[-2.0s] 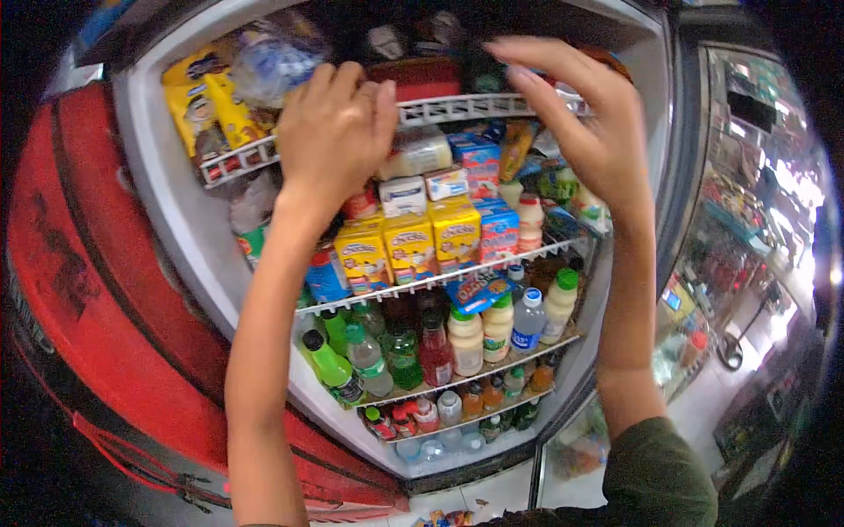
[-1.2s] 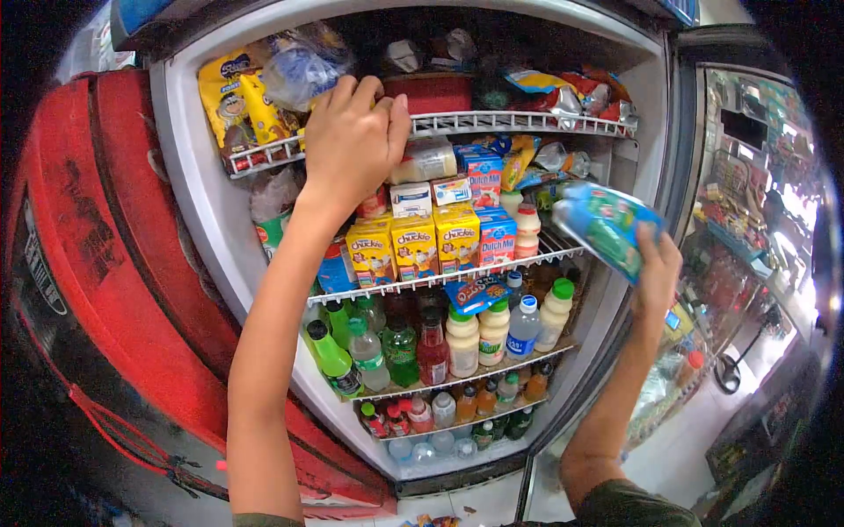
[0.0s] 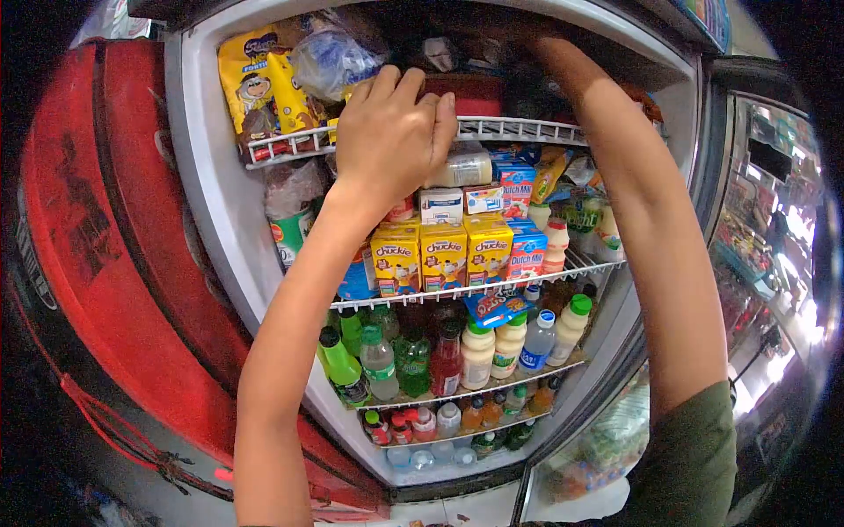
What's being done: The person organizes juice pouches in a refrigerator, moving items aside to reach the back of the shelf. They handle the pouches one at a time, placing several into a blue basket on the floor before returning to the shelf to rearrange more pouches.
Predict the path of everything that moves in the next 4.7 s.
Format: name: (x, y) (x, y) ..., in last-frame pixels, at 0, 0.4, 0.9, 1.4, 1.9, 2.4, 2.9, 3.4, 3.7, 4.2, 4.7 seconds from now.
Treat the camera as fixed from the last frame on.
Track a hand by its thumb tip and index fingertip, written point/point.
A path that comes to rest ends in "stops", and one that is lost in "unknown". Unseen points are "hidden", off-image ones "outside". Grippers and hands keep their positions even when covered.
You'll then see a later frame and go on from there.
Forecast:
blue-green juice pouch: (581, 173) (581, 173) (581, 173) (581, 173) (580, 172) (626, 220) (644, 261) (505, 83) (472, 49) (440, 37) hidden
left hand: (448, 100)/(428, 109) (448, 101)/(428, 109) (450, 102)/(430, 107) (447, 99)/(425, 107) (571, 235)/(585, 203) (580, 238)/(581, 175) (632, 278)/(616, 216) (498, 76)/(489, 65) (470, 13)/(462, 12) (499, 112)/(484, 100) (482, 137)/(485, 117)
right hand: (469, 8)/outside (478, 22)/(481, 17) (498, 36)/(504, 43) (618, 192)/(615, 179) (580, 200)/(570, 183) (652, 245)/(649, 220) (662, 276)/(658, 267) (590, 154)/(611, 105) (461, 59)/(478, 19) (451, 9)/outside outside

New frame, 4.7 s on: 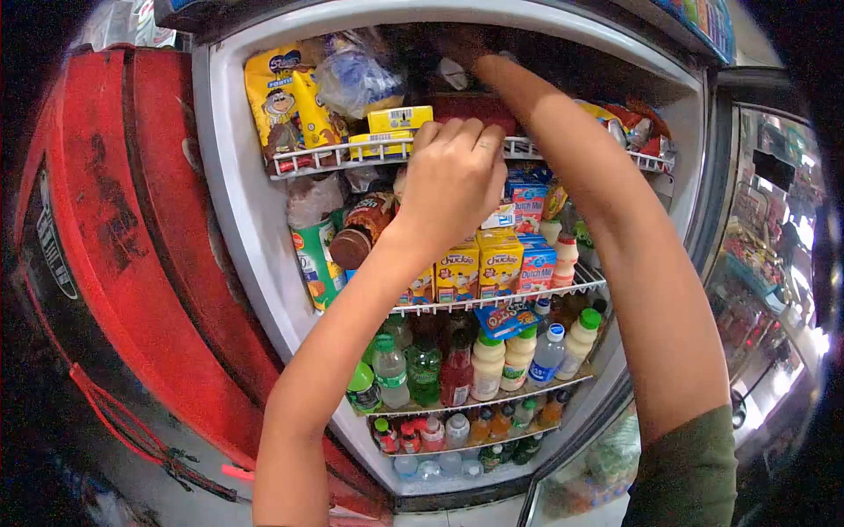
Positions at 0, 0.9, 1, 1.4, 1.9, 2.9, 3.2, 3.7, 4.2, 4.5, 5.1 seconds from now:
blue-green juice pouch: (616, 192) (616, 192) (616, 192) (616, 192) (587, 192) (591, 279) (573, 288) (505, 103) (480, 135) (509, 134) hidden
left hand: (493, 156)/(496, 137) (495, 158)/(500, 136) (496, 157)/(500, 134) (500, 158)/(502, 136) (501, 157)/(500, 136) (582, 297)/(569, 233) (553, 307)/(575, 268) (477, 106)/(490, 83) (497, 129)/(454, 123) (491, 142)/(459, 126) (468, 150)/(494, 127)
right hand: (423, 10)/outside (417, 40)/(420, 29) (425, 42)/(428, 33) (635, 193)/(634, 181) (585, 205)/(593, 170) (639, 312)/(626, 288) (599, 322)/(624, 263) (499, 115)/(476, 80) (487, 116)/(478, 103) (479, 116)/(470, 109) (406, 36)/(406, 38)

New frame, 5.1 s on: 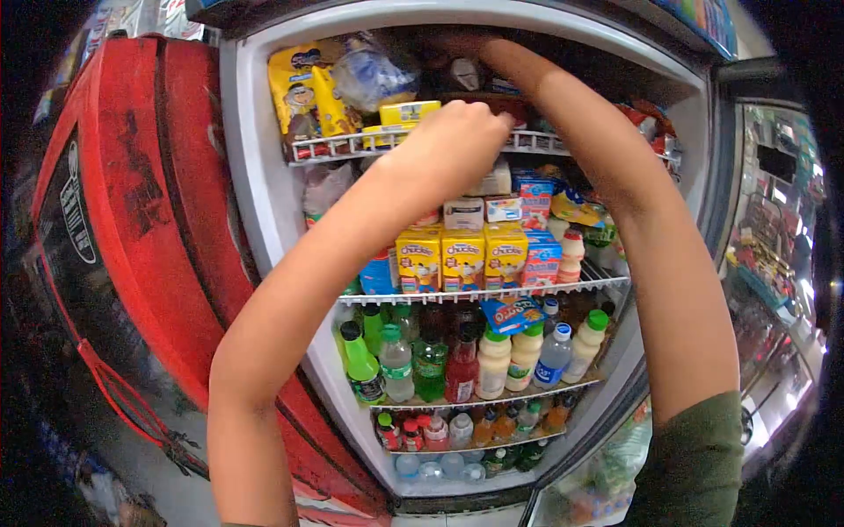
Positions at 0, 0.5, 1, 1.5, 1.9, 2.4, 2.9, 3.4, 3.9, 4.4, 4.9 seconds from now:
blue-green juice pouch: hidden hidden (518, 58) (548, 113) (544, 125) (569, 88) (489, 70) (380, 64) (439, 50) (456, 55) (476, 63)
blue-green juice pouch: hidden hidden (484, 137) (484, 137) (484, 137) (484, 137) (484, 137) (466, 134) (508, 94) (511, 110) (527, 121)
left hand: (473, 142)/(499, 121) (474, 143)/(491, 127) (470, 63)/(465, 34) (503, 106)/(495, 101) (484, 113)/(494, 120) (509, 123)/(503, 105) (483, 70)/(497, 45) (401, 63)/(400, 26) (404, 68)/(410, 52) (398, 76)/(422, 53) (458, 75)/(469, 65)
right hand: (418, 38)/(420, 40) (450, 10)/(440, 20) (559, 53)/(544, 49) (570, 97)/(567, 88) (559, 117)/(559, 99) (594, 78)/(598, 79) (594, 48)/(563, 58) (502, 145)/(448, 121) (516, 79)/(519, 76) (483, 81)/(467, 61) (509, 84)/(505, 24)

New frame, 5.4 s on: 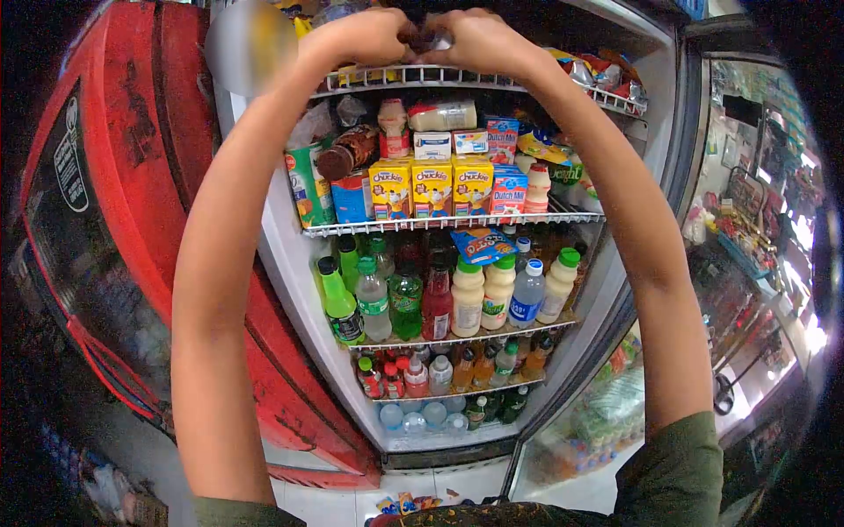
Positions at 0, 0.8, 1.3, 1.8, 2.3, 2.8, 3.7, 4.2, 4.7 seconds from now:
blue-green juice pouch: (427, 40) (435, 61) stops
blue-green juice pouch: (491, 57) (501, 65) (491, 61) (491, 56) (508, 66) stops
yellow-blue juice pouch: (542, 146) (542, 146) (542, 146) (542, 146) (542, 146) (550, 130) (591, 208) (568, 196) (563, 197)
left hand: (396, 48)/(400, 34) (455, 51)/(449, 43) (453, 44)/(456, 41) (471, 37)/(471, 36) (491, 45)/(490, 36) (538, 78)/(546, 71) (567, 186)/(591, 148) (556, 292)/(569, 269) outside
right hand: (428, 45)/(433, 30) (508, 52)/(506, 46) (506, 57)/(512, 53) (514, 45)/(513, 43) (607, 142)/(602, 131) (569, 148)/(558, 125) (589, 216)/(590, 192) (567, 223)/(581, 184) (469, 247)/(459, 231)

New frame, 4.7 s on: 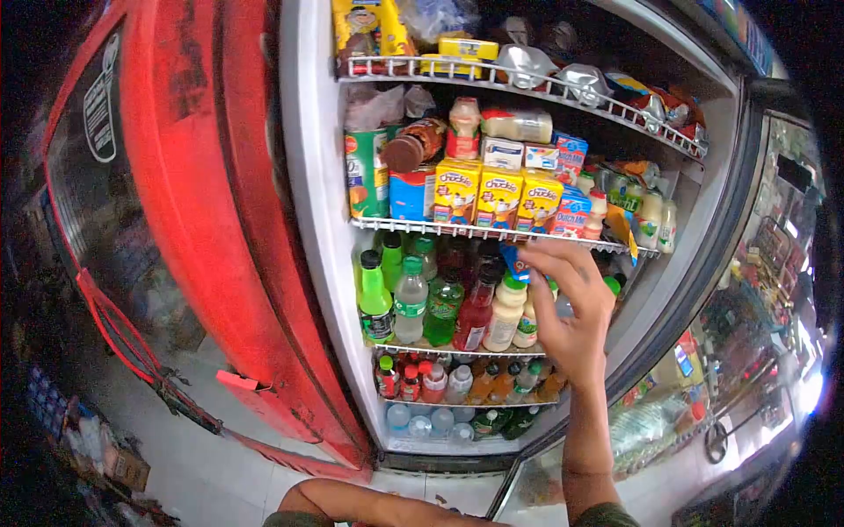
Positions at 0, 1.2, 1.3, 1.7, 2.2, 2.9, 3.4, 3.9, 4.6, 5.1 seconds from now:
yellow-blue juice pouch: (418, 100) (418, 113) (418, 114) (428, 124) (437, 147) (575, 273) (648, 194) (612, 191) (621, 197) (623, 204)
brown bottle with brown cap: (415, 145) hidden hidden hidden hidden (423, 141) (433, 139) hidden hidden (427, 142)
left hand: outside (423, 173)/(422, 148) (421, 173)/(422, 147) (414, 181)/(412, 153) (408, 178)/(401, 156) (420, 175)/(427, 142) (445, 179)/(467, 147) (499, 191)/(515, 171) (564, 113)/(571, 91) (591, 104)/(604, 73)
right hand: (542, 269)/(536, 251) (411, 114)/(421, 115) (416, 113)/(426, 119) (449, 155)/(452, 126) (458, 195)/(435, 164) (579, 313)/(627, 298) (665, 231)/(687, 208) (636, 202)/(636, 192) (661, 203)/(655, 192) (617, 71)/(620, 55)

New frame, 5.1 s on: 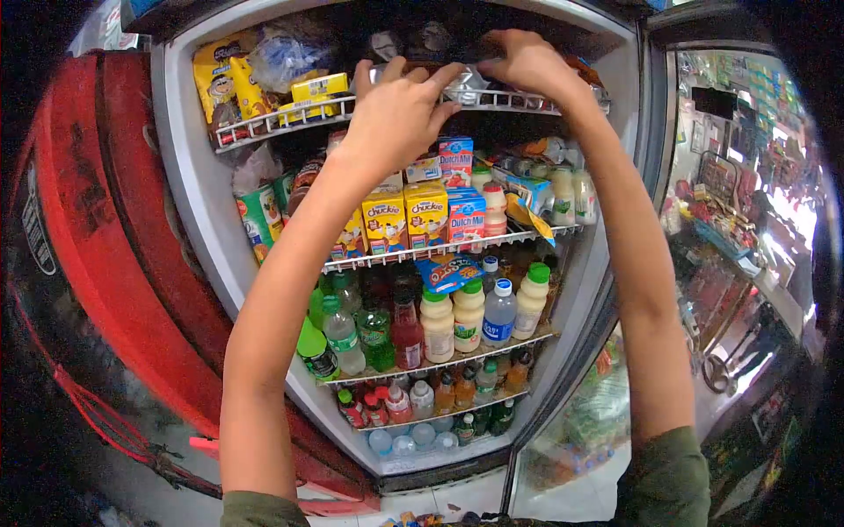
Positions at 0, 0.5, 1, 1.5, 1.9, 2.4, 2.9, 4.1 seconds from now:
yellow-blue Big 250 juice pouch: (488, 59) (499, 61) (502, 56) (506, 61) (516, 63) (529, 66) (544, 70) (560, 37)
left hand: (451, 103)/(460, 66) (454, 104)/(443, 61) (443, 87)/(437, 54) (384, 64)/(395, 51) (381, 70)/(388, 61) (381, 69)/(388, 64) (413, 94)/(417, 68) (425, 96)/(420, 43)
right hand: (484, 57)/(488, 39) (523, 39)/(522, 34) (531, 51)/(515, 30) (512, 60)/(511, 44) (479, 50)/(507, 48) (472, 44)/(508, 52) (439, 81)/(445, 75) (609, 63)/(608, 40)

